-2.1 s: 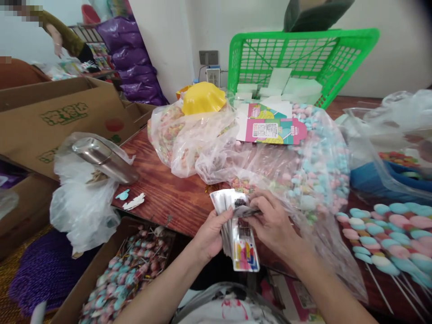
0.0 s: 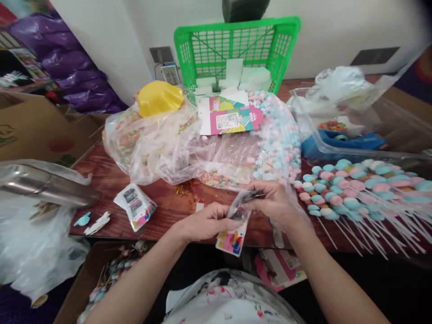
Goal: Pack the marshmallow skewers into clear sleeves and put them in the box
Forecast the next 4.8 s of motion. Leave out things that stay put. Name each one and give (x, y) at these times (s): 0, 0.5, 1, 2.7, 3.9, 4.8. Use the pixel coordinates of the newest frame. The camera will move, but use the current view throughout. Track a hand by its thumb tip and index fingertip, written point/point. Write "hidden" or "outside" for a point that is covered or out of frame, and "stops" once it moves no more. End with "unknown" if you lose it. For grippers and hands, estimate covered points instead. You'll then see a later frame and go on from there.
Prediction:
stack of printed clear sleeves: (236, 222) (229, 209) (224, 204) hidden (228, 202) (230, 204)
left hand: (243, 225)/(245, 230) (235, 206)/(235, 208) (232, 207)/(232, 200) (213, 183)/(211, 171) (233, 206)/(238, 205) (231, 206)/(233, 210)
right hand: (241, 207)/(241, 202) (248, 198)/(251, 171) (237, 213)/(234, 199) unknown

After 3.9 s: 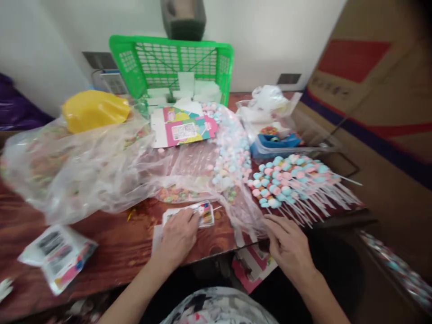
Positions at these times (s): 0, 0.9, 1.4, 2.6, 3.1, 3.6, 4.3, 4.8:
pastel marshmallow skewer: hidden hidden (231, 211) (218, 224) (232, 237) (217, 247) (208, 263) (208, 257)
printed clear sleeve: hidden hidden (196, 214) (193, 231) (204, 242) (209, 250) (208, 260) (208, 255)
left hand: (194, 220)/(200, 217) (192, 221)/(194, 225) (188, 219)/(186, 223) (206, 244)/(205, 234) (220, 252)/(214, 244) (235, 274)/(222, 256) (225, 251)/(225, 260) (211, 229)/(217, 236)
right hand: (273, 229)/(262, 221) (296, 182)/(294, 186) (264, 221)/(260, 220) (261, 225)/(244, 221) (277, 231)/(260, 234) (260, 236)/(249, 242) (242, 229)/(238, 244) (220, 240)/(217, 228)

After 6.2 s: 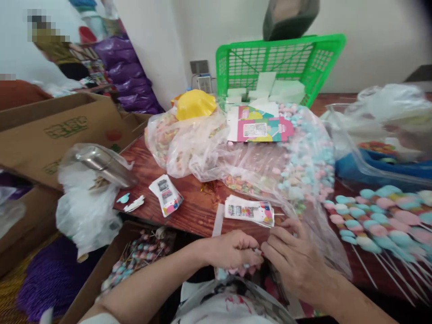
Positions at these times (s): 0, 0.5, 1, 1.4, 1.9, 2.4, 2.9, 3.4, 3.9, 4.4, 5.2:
pastel marshmallow skewer: (240, 268) (195, 262) (169, 239) (178, 232) (225, 236) (259, 249) (258, 239) (259, 245) (265, 245) (272, 266) (269, 241)
printed clear sleeve: (238, 269) (194, 264) (169, 241) (177, 234) (224, 238) (259, 249) (258, 239) (258, 246) (264, 247) (271, 266) (269, 241)
gold twist tie: hidden hidden hidden hidden (242, 213) (276, 237) (284, 222) (273, 224) (277, 225) (301, 266) (285, 236)
left hand: (265, 262)/(255, 270) (218, 246)/(216, 256) (177, 218)/(180, 223) (183, 211)/(186, 214) (240, 218)/(240, 223) (280, 240)/(280, 249) (274, 226)/(269, 233) (277, 227)/(270, 236) (280, 226)/(272, 237) (296, 254)/(289, 263) (284, 229)/(277, 241)
right hand: (271, 248)/(264, 254) (223, 237)/(222, 247) (214, 193)/(217, 195) (223, 193)/(219, 194) (247, 211)/(240, 215) (281, 231)/(280, 239) (299, 234)/(294, 234) (279, 229)/(267, 223) (287, 232)/(282, 215) (306, 249)/(293, 239) (308, 240)/(302, 232)

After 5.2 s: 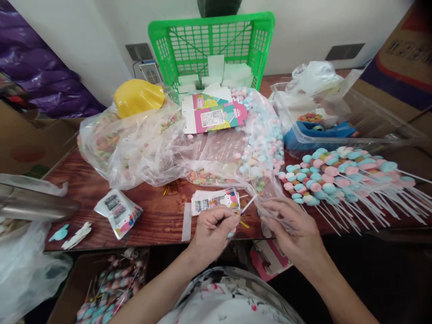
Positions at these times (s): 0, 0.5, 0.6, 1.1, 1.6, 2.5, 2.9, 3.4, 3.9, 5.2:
pastel marshmallow skewer: (229, 234) (234, 246) (233, 249) (241, 237) (270, 204) (258, 254) (245, 207) (218, 216) hidden hidden
printed clear sleeve: (229, 234) (233, 248) (233, 251) (241, 237) (270, 204) (258, 256) (245, 207) (218, 216) hidden hidden
gold twist tie: (244, 223) (245, 219) (246, 219) (249, 219) (261, 227) (258, 207) (248, 203) hidden hidden hidden
left hand: (242, 218)/(238, 230) (246, 219)/(241, 232) (245, 218)/(241, 233) (250, 223)/(251, 231) (217, 178)/(241, 175) (223, 168)/(239, 173) (251, 211)/(258, 201) (217, 241)/(219, 194) outside/(125, 315) (221, 197)/(223, 204)
right hand: (264, 220)/(258, 214) (253, 221)/(252, 231) (253, 222)/(253, 232) (259, 224)/(251, 229) (275, 231)/(265, 234) (267, 211)/(262, 221) (256, 203)/(254, 210) (222, 240)/(221, 245) (204, 263)/(197, 264) (352, 188)/(345, 190)

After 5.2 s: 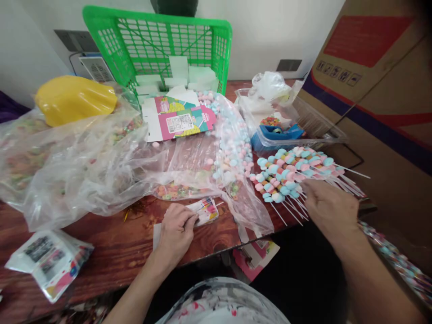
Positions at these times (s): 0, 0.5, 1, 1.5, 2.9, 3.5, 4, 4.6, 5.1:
stack of printed clear sleeves: (198, 213) (196, 215) (194, 216) (189, 219) (199, 215) stops
pastel marshmallow skewer: hidden (261, 208) (264, 211) (228, 214) (232, 228) (230, 229) (230, 224) (233, 226) (226, 231)
printed clear sleeve: hidden hidden hidden (194, 225) (198, 229) (198, 231) (197, 228) (203, 228) (205, 231)
left hand: (195, 214)/(198, 221) (193, 219)/(197, 222) (191, 217)/(195, 221) (192, 220)/(192, 222) (197, 227)/(198, 226) (196, 228)/(200, 227) (198, 227)/(202, 228) (195, 229)/(202, 230) (199, 231)/(204, 230)
right hand: (308, 186)/(304, 188) (287, 208)/(283, 214) (299, 209)/(302, 221) (267, 226)/(257, 220) (281, 235)/(261, 230) (278, 231)/(255, 229) (278, 229)/(258, 227) (281, 228)/(264, 226) (273, 235)/(254, 232)

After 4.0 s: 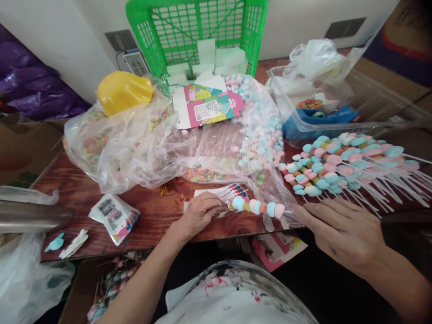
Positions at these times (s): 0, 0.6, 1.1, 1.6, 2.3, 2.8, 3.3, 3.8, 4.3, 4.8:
pastel marshmallow skewer: (256, 207) (258, 210) (251, 213) (245, 223) (245, 230) (244, 227) (245, 228) (252, 239) (252, 236) (265, 244)
printed clear sleeve: (222, 208) (227, 209) (230, 211) (230, 219) (236, 230) (232, 230) (230, 233) (239, 244) (241, 241) (253, 246)
left hand: (223, 207)/(227, 208) (220, 208)/(226, 210) (224, 210)/(229, 210) (246, 235)/(236, 220) (268, 262)/(255, 237) (244, 253)/(240, 195) (224, 241)/(240, 230) (264, 268)/(250, 252) (260, 258)/(248, 244) (282, 282)/(267, 253)
right hand: (312, 218)/(288, 213) (315, 218)/(294, 213) (304, 224)/(283, 217) (297, 228)/(277, 221) (290, 222)/(273, 226) (294, 213)/(280, 221) (291, 214)/(277, 222) (303, 228)/(284, 232) (303, 227)/(291, 234) (315, 232)/(296, 237)

